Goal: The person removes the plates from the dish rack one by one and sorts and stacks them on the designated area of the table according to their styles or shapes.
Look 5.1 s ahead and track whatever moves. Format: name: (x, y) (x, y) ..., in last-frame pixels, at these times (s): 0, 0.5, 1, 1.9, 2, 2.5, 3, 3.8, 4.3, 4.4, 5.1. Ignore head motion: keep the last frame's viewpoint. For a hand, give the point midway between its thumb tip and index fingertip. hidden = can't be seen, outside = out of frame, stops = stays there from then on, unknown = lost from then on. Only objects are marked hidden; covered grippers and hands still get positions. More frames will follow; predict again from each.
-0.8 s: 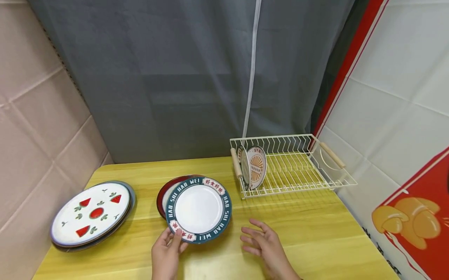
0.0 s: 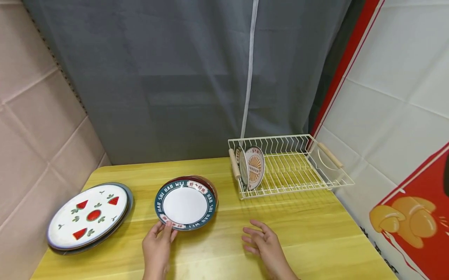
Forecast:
white plate with orange sunburst pattern: (255, 167) (255, 167) (255, 167) (255, 167) (255, 167) (256, 166) (275, 146) (243, 193) (229, 215) (226, 220) (216, 217)
left hand: (167, 223) (168, 227) (188, 232) (202, 241) (203, 242) (204, 243) (204, 242) (203, 236) (203, 236) (203, 236) (191, 231)
right hand: (253, 229) (254, 229) (265, 205) (266, 166) (265, 166) (269, 166) (296, 153) (271, 203) (257, 223) (254, 228) (248, 231)

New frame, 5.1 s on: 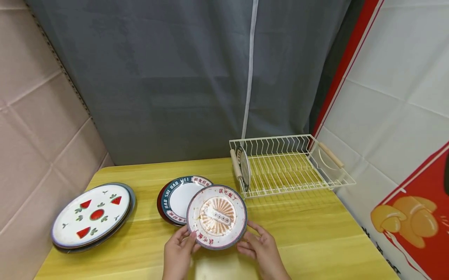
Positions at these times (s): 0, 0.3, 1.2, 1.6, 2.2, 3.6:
white plate with orange sunburst pattern: (217, 217) (196, 203) (193, 199) stops
left hand: (193, 231) (175, 219) (168, 214) (184, 219) (215, 229) unknown
right hand: (249, 231) (249, 231) (249, 233) (254, 224) (261, 187) unknown

